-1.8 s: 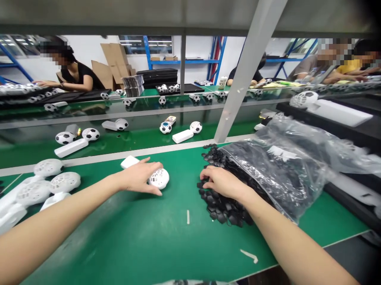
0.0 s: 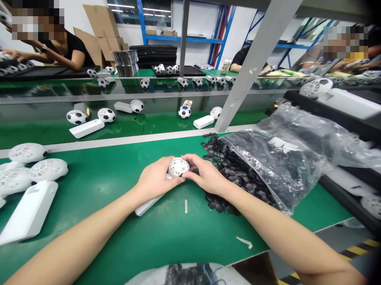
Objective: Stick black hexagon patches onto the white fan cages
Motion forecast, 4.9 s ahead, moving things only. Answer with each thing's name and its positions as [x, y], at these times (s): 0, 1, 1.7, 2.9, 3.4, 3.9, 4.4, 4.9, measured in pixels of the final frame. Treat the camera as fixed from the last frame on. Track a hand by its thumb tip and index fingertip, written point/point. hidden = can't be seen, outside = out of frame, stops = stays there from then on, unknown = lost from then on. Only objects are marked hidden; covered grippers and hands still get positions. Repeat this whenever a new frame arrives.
white handheld soccer-ball fan: [171, 176] [165, 170] [165, 167] [173, 168] [173, 169] [174, 167] [173, 168] [160, 172]
left hand: [184, 178]/[179, 161] [161, 175]/[179, 159] [182, 183]/[178, 161] [173, 188]/[186, 167] [176, 188]/[186, 167] [178, 184]/[185, 172] [175, 188]/[183, 172] [151, 184]/[165, 175]
right hand: [184, 175]/[180, 160] [195, 165]/[190, 166] [178, 178]/[182, 177] [187, 174]/[187, 175] [186, 177]/[184, 179] [176, 186]/[186, 179] [203, 144]/[202, 144] [200, 145]/[196, 147]

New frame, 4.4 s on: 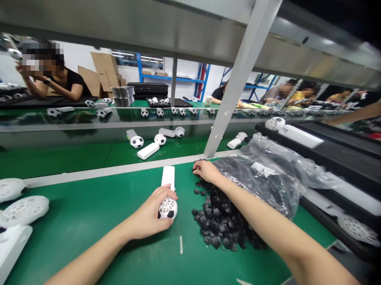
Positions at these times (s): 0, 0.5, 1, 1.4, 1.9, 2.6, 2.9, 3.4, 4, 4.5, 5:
white handheld soccer-ball fan: [168, 199] [155, 205] [149, 207] [150, 204] [121, 147] [134, 151] stops
white handheld soccer-ball fan: [174, 132] [174, 132] [174, 132] [174, 132] [185, 131] [165, 145] [170, 195] [166, 218] [160, 220] [166, 212] [171, 211]
left hand: [169, 221]/[177, 202] [145, 219]/[159, 207] [156, 223]/[160, 202] [154, 217]/[158, 207] [125, 153]/[122, 145] [166, 161]/[166, 132] [161, 204]/[163, 175] [163, 218]/[167, 188] [174, 219]/[170, 192] [174, 217]/[170, 192] [165, 216]/[169, 191]
right hand: [195, 171]/[194, 170] [192, 172]/[189, 173] [158, 214]/[157, 217] [155, 215]/[158, 208] [186, 128]/[189, 125] [174, 155]/[164, 137] [187, 188]/[184, 169] [196, 192]/[188, 192] [173, 217]/[169, 205] [173, 216]/[169, 195] [206, 194]/[204, 193]

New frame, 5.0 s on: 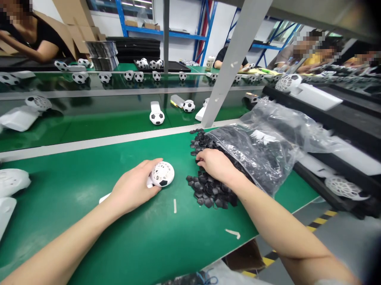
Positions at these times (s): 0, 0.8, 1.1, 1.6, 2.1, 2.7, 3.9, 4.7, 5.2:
white handheld soccer-ball fan: [155, 179] [143, 177] [141, 177] [142, 177] [150, 176] [151, 177] [153, 177] stops
left hand: [157, 184]/[161, 160] [165, 193]/[163, 161] [169, 189]/[163, 164] [167, 185]/[163, 164] [166, 194]/[164, 162] [155, 193]/[171, 169] [164, 190]/[168, 172] [151, 196]/[169, 172] [166, 193]/[167, 172]
right hand: [200, 163]/[199, 162] [169, 183]/[168, 185] [166, 181]/[166, 184] [165, 181]/[168, 180] [188, 180]/[189, 175] [178, 177]/[170, 176] [176, 179]/[178, 173] [175, 178]/[170, 179] [167, 185]/[164, 189]

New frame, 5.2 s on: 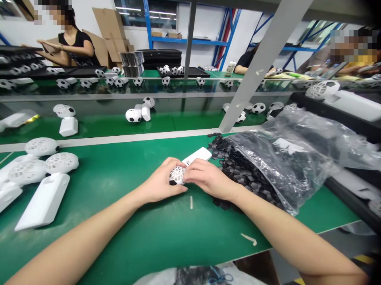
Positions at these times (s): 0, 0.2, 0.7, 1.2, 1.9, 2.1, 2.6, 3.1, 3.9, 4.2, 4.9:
white handheld soccer-ball fan: [183, 170] [184, 170] [190, 149] [174, 108] stops
white handheld soccer-ball fan: [135, 114] [135, 114] [135, 114] [150, 110] [173, 170] [177, 168] [178, 169] [179, 170] [175, 169] stops
left hand: [185, 188]/[188, 169] [187, 186]/[188, 169] [184, 162]/[188, 150] [159, 118]/[156, 113] [183, 187]/[182, 166] [189, 177]/[177, 160] [188, 177]/[187, 156] [179, 176]/[186, 156] [169, 173]/[190, 158] [188, 185]/[186, 156] [193, 178]/[188, 161]
right hand: [187, 180]/[184, 183] [187, 180]/[186, 184] [195, 161]/[197, 157] [222, 173]/[216, 172] [205, 162]/[201, 164] [202, 165]/[200, 168] [187, 176]/[190, 169] [212, 153]/[211, 151] [208, 165]/[201, 165] [195, 175]/[193, 177] [189, 175]/[186, 163]

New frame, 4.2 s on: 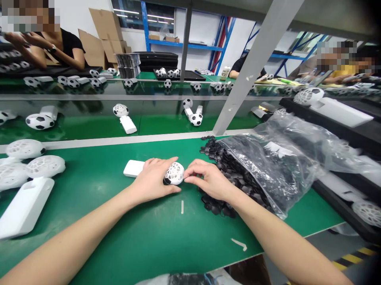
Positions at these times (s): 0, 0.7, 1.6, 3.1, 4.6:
white handheld soccer-ball fan: [165, 173] [165, 172] [171, 168] [174, 172] [171, 168]
left hand: [179, 189]/[178, 159] [184, 182]/[180, 164] [182, 188]/[182, 165] [178, 193]/[181, 176] [168, 178]/[174, 166]
right hand: [186, 179]/[184, 181] [180, 178]/[177, 166] [204, 177]/[200, 178] [203, 150]/[201, 151] [171, 174]/[174, 175]

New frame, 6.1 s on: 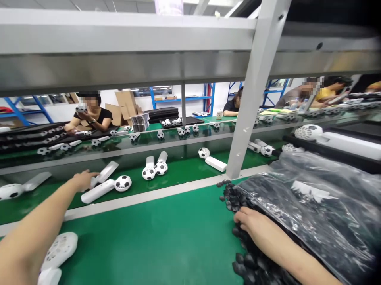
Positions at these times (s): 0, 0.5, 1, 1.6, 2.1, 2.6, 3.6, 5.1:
white handheld soccer-ball fan: [98, 177] [105, 180] [152, 280] [201, 254] [199, 250] [196, 249] [190, 240] [189, 248]
left hand: [98, 180]/[100, 176] [114, 178]/[104, 179] outside/[154, 267] [211, 257]/[204, 214] [212, 251]/[206, 220] [210, 253]/[201, 216] [182, 241]/[203, 222] [212, 275]/[201, 225]
right hand: [243, 222]/[239, 232] [233, 222]/[228, 230] [229, 229]/[228, 234] [213, 257]/[217, 260] [208, 253]/[215, 235] [207, 252]/[201, 220] [222, 207]/[217, 204] [213, 260]/[213, 261]

